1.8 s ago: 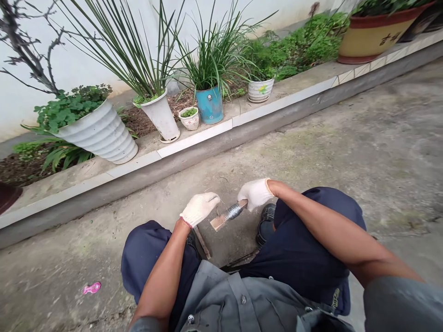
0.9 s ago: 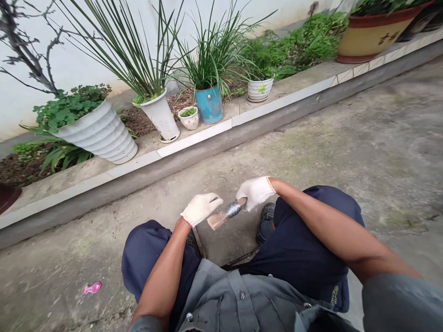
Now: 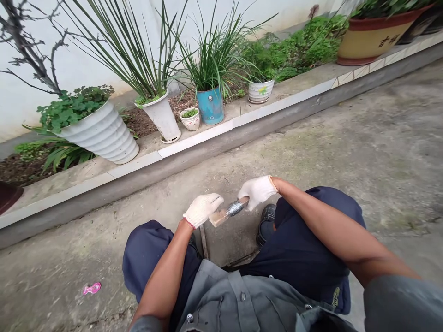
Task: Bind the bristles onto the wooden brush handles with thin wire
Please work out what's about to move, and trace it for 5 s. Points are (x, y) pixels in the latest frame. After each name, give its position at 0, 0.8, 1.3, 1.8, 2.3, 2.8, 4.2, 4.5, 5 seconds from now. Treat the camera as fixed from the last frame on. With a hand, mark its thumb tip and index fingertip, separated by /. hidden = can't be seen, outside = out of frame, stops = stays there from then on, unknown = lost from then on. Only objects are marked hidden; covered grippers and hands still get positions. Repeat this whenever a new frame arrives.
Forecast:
wooden stick wound with a coil of silver wire: (235, 208) (236, 212) (229, 174) (227, 198) (221, 184) (232, 230) (221, 197) (223, 186) (217, 207)
left hand: (220, 200)/(221, 205) (220, 201)/(221, 206) (220, 200)/(222, 202) (219, 199)/(220, 204) (214, 199)/(218, 199) (219, 219)/(220, 222) (216, 211)/(220, 218) (216, 211)/(222, 212) (215, 210)/(219, 216)
right hand: (248, 210)/(250, 204) (253, 210)/(253, 206) (242, 181)/(241, 180) (242, 202)/(244, 198) (234, 189)/(233, 187) (246, 234)/(249, 227) (234, 213)/(237, 211) (237, 194)/(239, 191) (235, 219)/(239, 215)

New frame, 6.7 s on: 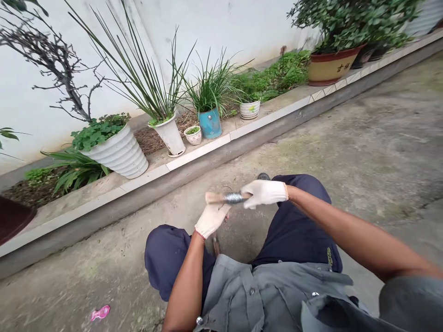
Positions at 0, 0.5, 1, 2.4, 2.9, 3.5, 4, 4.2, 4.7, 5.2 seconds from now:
wooden stick wound with a coil of silver wire: (233, 197) (245, 218) (237, 193) (244, 210) (242, 172) (249, 230) (243, 197) (250, 228) (241, 175) (247, 228)
right hand: (248, 207)/(251, 205) (266, 216)/(262, 216) (246, 207)/(251, 209) (263, 212)/(260, 212) (246, 189)/(249, 191) (267, 232)/(269, 226) (262, 200)/(261, 201) (270, 226)/(269, 224) (247, 187)/(251, 189) (266, 231)/(268, 226)

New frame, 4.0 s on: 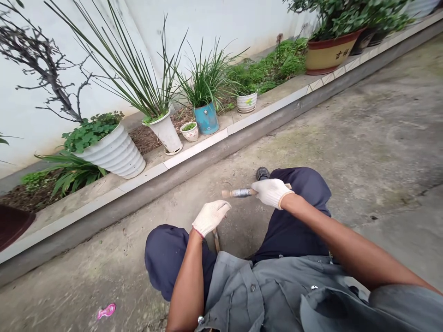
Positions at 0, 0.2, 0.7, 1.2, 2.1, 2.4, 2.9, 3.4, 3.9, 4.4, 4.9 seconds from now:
wooden stick wound with a coil of silver wire: (242, 193) (250, 224) (239, 171) (247, 224) (249, 227) (239, 185) (249, 221) (238, 176) (247, 223) (237, 178) (245, 218)
right hand: (261, 196)/(260, 196) (269, 221)/(268, 219) (246, 183)/(250, 185) (266, 227)/(268, 222) (269, 227)/(269, 223) (247, 200)/(251, 200) (269, 218)/(268, 217) (247, 189)/(251, 190) (266, 223)/(265, 221) (243, 194)/(247, 196) (264, 219)/(262, 217)

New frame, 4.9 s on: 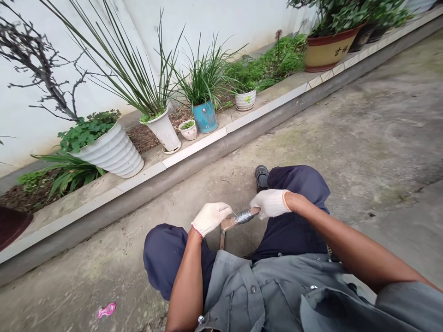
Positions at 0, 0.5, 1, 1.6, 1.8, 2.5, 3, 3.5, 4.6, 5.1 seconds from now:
wooden stick wound with a coil of silver wire: (244, 217) (239, 178) (246, 213) (236, 182) (245, 206) (236, 194) (246, 215) (241, 215) (211, 148) (221, 166)
bare flat wooden stick: (222, 238) (222, 238) (222, 238) (222, 238) (222, 238) (222, 238) (222, 238) (222, 238) (222, 238) (207, 195)
left hand: (229, 210)/(231, 219) (230, 207)/(229, 218) (229, 209)/(229, 219) (228, 208)/(230, 218) (227, 208)/(229, 217) (228, 207)/(228, 216) (230, 210)/(229, 220) (230, 210)/(230, 217) (209, 164)/(212, 172) (212, 168)/(209, 175)
right hand: (263, 218)/(261, 215) (242, 196)/(242, 196) (267, 212)/(263, 212) (249, 188)/(251, 189) (265, 206)/(262, 206) (248, 205)/(253, 203) (266, 213)/(263, 213) (257, 219)/(260, 213) (221, 160)/(223, 159) (234, 162)/(234, 162)

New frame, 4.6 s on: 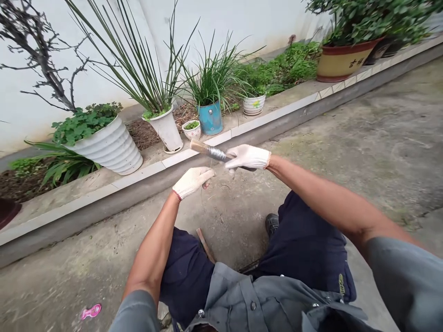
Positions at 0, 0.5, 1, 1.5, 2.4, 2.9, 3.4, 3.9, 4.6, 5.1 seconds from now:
wooden stick wound with a coil of silver wire: (217, 154) (224, 172) (219, 164) (224, 170) (232, 181) (224, 156) (233, 195) (224, 158) (229, 193) (237, 180)
bare flat wooden stick: (206, 246) (210, 234) (209, 230) (213, 226) (209, 224) (210, 224) (211, 223) (212, 225) (209, 225) (210, 221)
left hand: (214, 172)/(215, 180) (215, 175)/(211, 181) (219, 174)/(219, 182) (223, 180)/(222, 186) (224, 176)/(223, 183) (226, 176)/(224, 186) (220, 173)/(221, 179) (228, 180)/(227, 188) (222, 180)/(221, 187) (222, 177)/(222, 183)
right hand: (227, 169)/(229, 167) (239, 169)/(238, 169) (226, 172)/(231, 171) unknown

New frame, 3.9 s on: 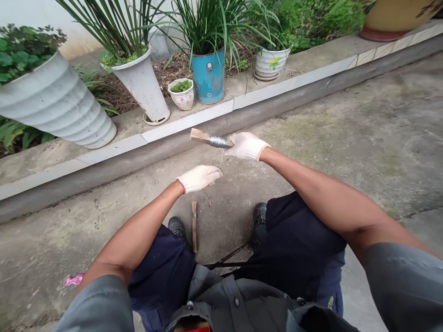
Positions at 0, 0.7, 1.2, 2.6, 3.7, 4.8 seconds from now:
wooden stick wound with a coil of silver wire: (218, 141) (219, 190) (231, 170) (230, 138) (231, 170) (224, 174)
bare flat wooden stick: (194, 227) (191, 225) (192, 222) (193, 217) stops
left hand: (220, 174)/(218, 182) (213, 172)/(210, 180) (213, 168)/(213, 175) (215, 172)/(211, 181) (212, 168)/(213, 175) (213, 169)/(213, 173)
right hand: (227, 153)/(231, 152) (234, 193)/(236, 187) (248, 171)/(244, 168) (241, 148)/(243, 147) (251, 170)/(246, 169) (239, 183)/(241, 177)

